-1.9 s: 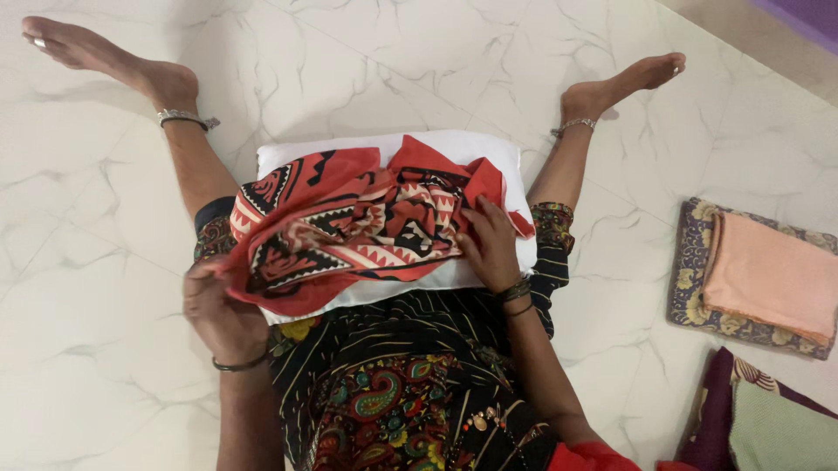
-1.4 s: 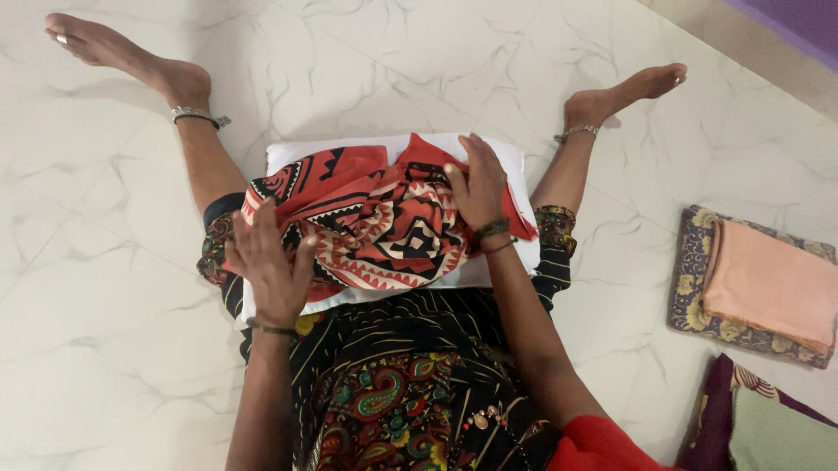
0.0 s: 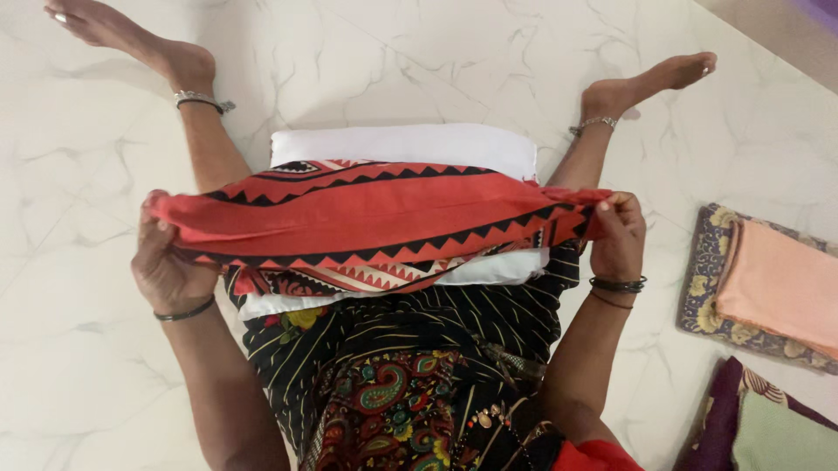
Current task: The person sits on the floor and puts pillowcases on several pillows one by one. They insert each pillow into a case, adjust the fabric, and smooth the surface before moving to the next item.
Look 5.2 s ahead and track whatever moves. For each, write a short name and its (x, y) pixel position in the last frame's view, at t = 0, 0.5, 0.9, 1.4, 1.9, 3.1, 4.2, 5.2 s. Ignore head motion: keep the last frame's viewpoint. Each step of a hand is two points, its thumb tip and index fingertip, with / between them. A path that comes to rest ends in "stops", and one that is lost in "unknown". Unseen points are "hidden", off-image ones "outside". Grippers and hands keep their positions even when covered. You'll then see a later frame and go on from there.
red patterned pillowcase: (380, 225) (386, 206) (396, 86) (373, 201) (405, 218) (387, 187) (372, 192) (408, 247)
left hand: (166, 220)/(154, 198) (108, 123)/(112, 122) (100, 198)/(112, 196) (99, 296)/(105, 279) (187, 358)/(192, 341) (311, 137)/(306, 133) (452, 331)/(449, 312) (293, 277)/(303, 266)
right hand: (602, 204)/(609, 199) (646, 101)/(649, 97) (802, 91)/(803, 86) (587, 244)/(584, 234) (616, 286)/(611, 278) (441, 275)/(433, 269) (453, 315)/(454, 299) (574, 377)/(570, 366)

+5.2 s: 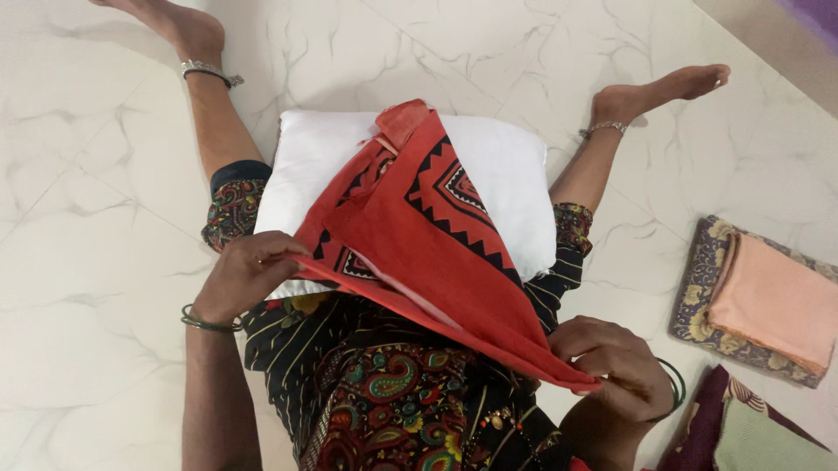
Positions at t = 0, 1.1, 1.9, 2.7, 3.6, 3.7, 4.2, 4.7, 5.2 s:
red patterned pillowcase: (419, 242) (435, 243) (457, 240) (419, 244) (432, 240) (429, 239) (432, 239) (425, 225) (426, 244)
left hand: (297, 264)/(308, 254) (371, 216)/(371, 204) (465, 94)/(471, 57) (257, 166)/(266, 162) (412, 124)/(412, 106) (408, 130)/(407, 119) (461, 148)/(469, 141) (318, 124)/(331, 115) (354, 290)/(356, 270)
right hand: (580, 385)/(577, 374) (581, 390)/(572, 388) (575, 383)/(573, 382) (578, 362)/(569, 356) (572, 378)/(568, 371) (573, 377)/(568, 370) (583, 367)/(578, 361) (591, 338)/(586, 332) (593, 326)/(586, 313)

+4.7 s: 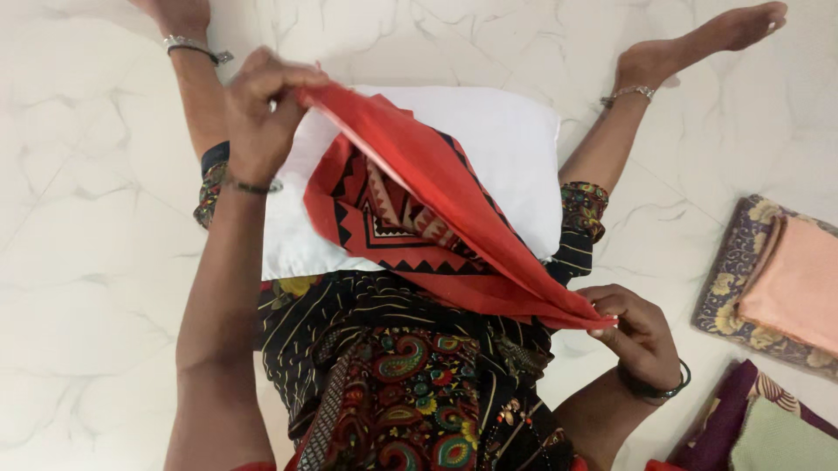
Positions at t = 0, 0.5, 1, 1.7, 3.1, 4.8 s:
red patterned pillowcase: (426, 209) (429, 227) (372, 250) (435, 123) (418, 164) outside
left hand: (313, 100)/(325, 90) (357, 272)/(359, 252) (155, 257)/(158, 252) (258, 206)/(268, 189) (372, 191)/(364, 162) outside
right hand: (598, 330)/(593, 323) (601, 318)/(594, 304) (689, 278)/(690, 263) (624, 209)/(633, 205) (475, 172)/(485, 145) (745, 69)/(754, 71)

